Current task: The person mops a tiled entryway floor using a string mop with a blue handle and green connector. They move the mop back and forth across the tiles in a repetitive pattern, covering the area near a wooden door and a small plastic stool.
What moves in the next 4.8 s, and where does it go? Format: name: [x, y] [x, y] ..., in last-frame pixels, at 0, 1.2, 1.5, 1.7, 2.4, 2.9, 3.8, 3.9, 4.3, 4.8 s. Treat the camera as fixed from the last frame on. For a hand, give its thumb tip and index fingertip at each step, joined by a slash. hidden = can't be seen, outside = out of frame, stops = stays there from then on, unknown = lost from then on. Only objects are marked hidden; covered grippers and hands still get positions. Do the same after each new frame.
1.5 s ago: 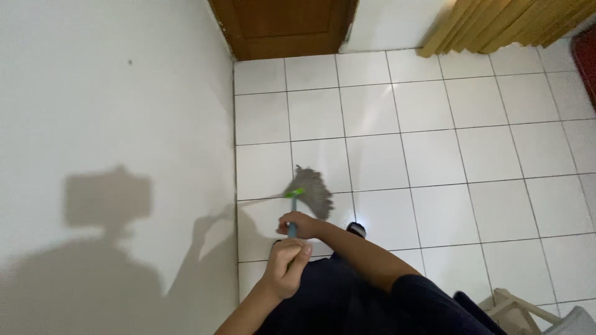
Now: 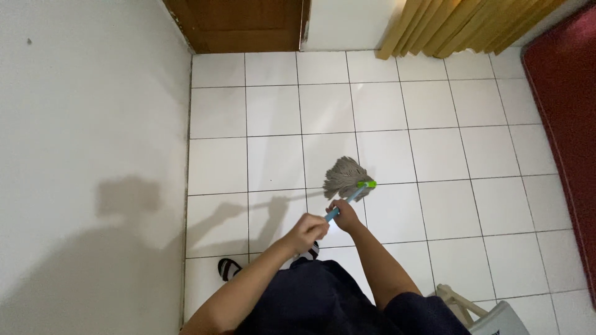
string mop with blue handle: [361, 186] [185, 221] [233, 212] [288, 209] [324, 216] [217, 234] [247, 253] [265, 250] [350, 240] [312, 251]
left hand: [325, 226]/[316, 239] [185, 301]/[180, 306] [220, 289]/[214, 293] [253, 276]/[244, 287] [273, 267]/[262, 285] [209, 329]/outside [212, 319]/outside [220, 314]/[196, 333] [295, 278]/[293, 287] [269, 310]/[243, 326]
right hand: [328, 212]/[330, 210] [193, 261]/[206, 257] [233, 247]/[231, 241] [267, 242]/[274, 240] [288, 240]/[294, 240] [212, 269]/[216, 269] [232, 277]/[234, 271] [243, 275]/[245, 269] [313, 255]/[313, 248] [277, 269]/[278, 264]

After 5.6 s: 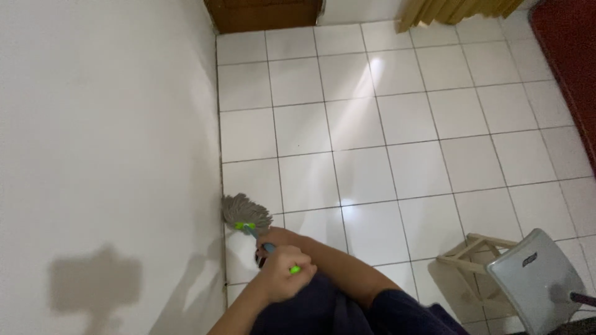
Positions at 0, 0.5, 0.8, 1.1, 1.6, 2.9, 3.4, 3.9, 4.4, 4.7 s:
string mop with blue handle: [246, 226] [359, 232] [393, 226] [384, 227] [257, 228] [406, 192] [321, 181] [212, 188] [288, 166] [354, 153]
left hand: [315, 271]/[301, 281] [417, 305]/[398, 311] [391, 277]/[376, 285] [339, 264]/[327, 272] [266, 278]/[249, 293] [367, 218]/[351, 223] [296, 213]/[279, 225] [267, 219]/[249, 233] [299, 194]/[284, 201] [345, 169]/[331, 182]
right hand: [262, 256]/[265, 255] [355, 257]/[357, 260] [366, 243]/[368, 246] [343, 240]/[340, 239] [246, 253]/[253, 252] [361, 210]/[365, 212] [290, 211]/[293, 212] [227, 222]/[240, 216] [286, 196]/[290, 200] [334, 182]/[337, 183]

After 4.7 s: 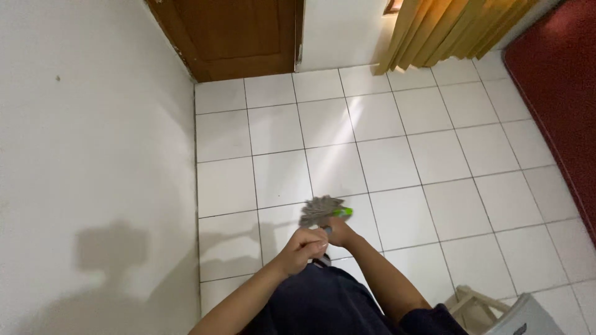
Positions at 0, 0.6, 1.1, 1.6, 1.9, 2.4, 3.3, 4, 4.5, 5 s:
string mop with blue handle: [337, 212] [355, 203] [220, 201] [212, 205] [273, 188] [373, 182] [195, 172] [304, 154] [366, 154] [277, 132]
left hand: [325, 244]/[311, 258] [308, 220]/[290, 240] [244, 246]/[219, 267] [227, 255]/[204, 268] [225, 225]/[216, 242] [319, 197]/[301, 211] [264, 193]/[245, 213] [261, 166]/[245, 181] [332, 163]/[310, 175] [278, 152]/[257, 167]
right hand: [318, 235]/[321, 235] [316, 228]/[319, 231] [222, 236]/[229, 236] [222, 243]/[234, 241] [259, 224]/[258, 221] [332, 207]/[333, 204] [219, 213]/[216, 207] [280, 188]/[284, 189] [329, 180]/[335, 181] [260, 170]/[266, 170]

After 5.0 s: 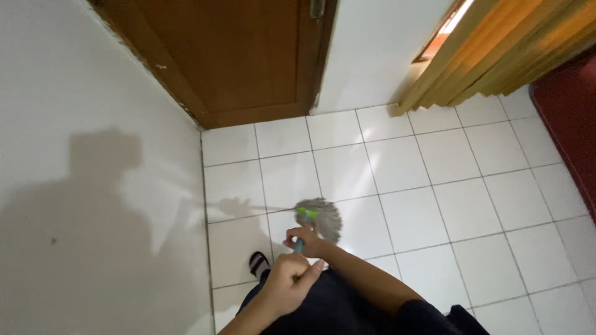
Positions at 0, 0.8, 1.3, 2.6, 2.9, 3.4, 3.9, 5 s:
string mop with blue handle: [307, 215] [263, 211] [375, 198] [215, 199] [272, 181] [373, 161] [361, 164] [267, 130]
left hand: [319, 266]/[296, 286] [270, 273]/[245, 283] [353, 228]/[329, 236] [280, 234]/[259, 249] [293, 213]/[273, 224] [350, 180]/[327, 198] [331, 180]/[321, 207] [251, 175]/[241, 187]
right hand: [285, 244]/[291, 244] [256, 249]/[266, 246] [340, 228]/[342, 217] [238, 239]/[241, 234] [276, 215]/[278, 218] [343, 195]/[339, 189] [322, 196]/[325, 196] [255, 189]/[263, 186]

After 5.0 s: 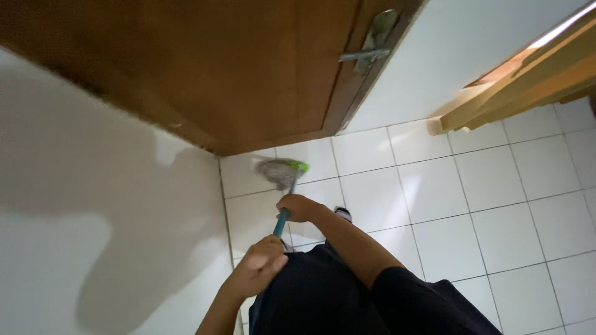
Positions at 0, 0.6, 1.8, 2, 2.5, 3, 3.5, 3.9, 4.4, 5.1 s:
string mop with blue handle: [297, 168] [427, 155] [260, 228] [302, 216] [423, 214] [377, 222] [234, 274] [270, 265] [399, 251] [398, 269]
left hand: [286, 258]/[274, 271] [387, 199]/[374, 219] [268, 322]/[263, 332] [292, 311]/[286, 323] [376, 252]/[360, 274] [350, 299]/[338, 320] outside outside [383, 314]/[361, 330] [365, 334]/outside
right hand: [279, 219]/[287, 216] [374, 199]/[379, 197] [250, 266]/[259, 260] [281, 251]/[288, 247] [367, 234]/[368, 226] [326, 253]/[333, 250] [244, 296]/[245, 294] [272, 280]/[270, 279] [358, 265]/[359, 256] [344, 287]/[344, 286]

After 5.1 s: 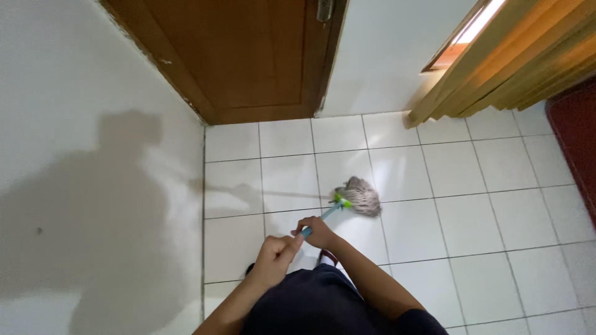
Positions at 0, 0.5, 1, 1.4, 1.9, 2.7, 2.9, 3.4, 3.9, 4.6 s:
string mop with blue handle: [341, 203] [197, 229] [261, 231] [355, 230] [367, 241] [193, 267] [228, 261] [354, 256] [384, 271] [184, 315]
left hand: [300, 239]/[285, 264] [244, 283]/[222, 307] [265, 304]/[244, 318] [322, 267]/[304, 288] [316, 270]/[297, 291] outside outside [294, 301]/[278, 317] [316, 301]/[296, 328] outside
right hand: [299, 237]/[298, 236] [205, 274]/[220, 268] [261, 267]/[260, 264] [317, 252]/[322, 252] [318, 264]/[316, 255] [210, 309]/[224, 298] [234, 295]/[238, 291] [306, 278]/[308, 275] [324, 286]/[326, 280] outside

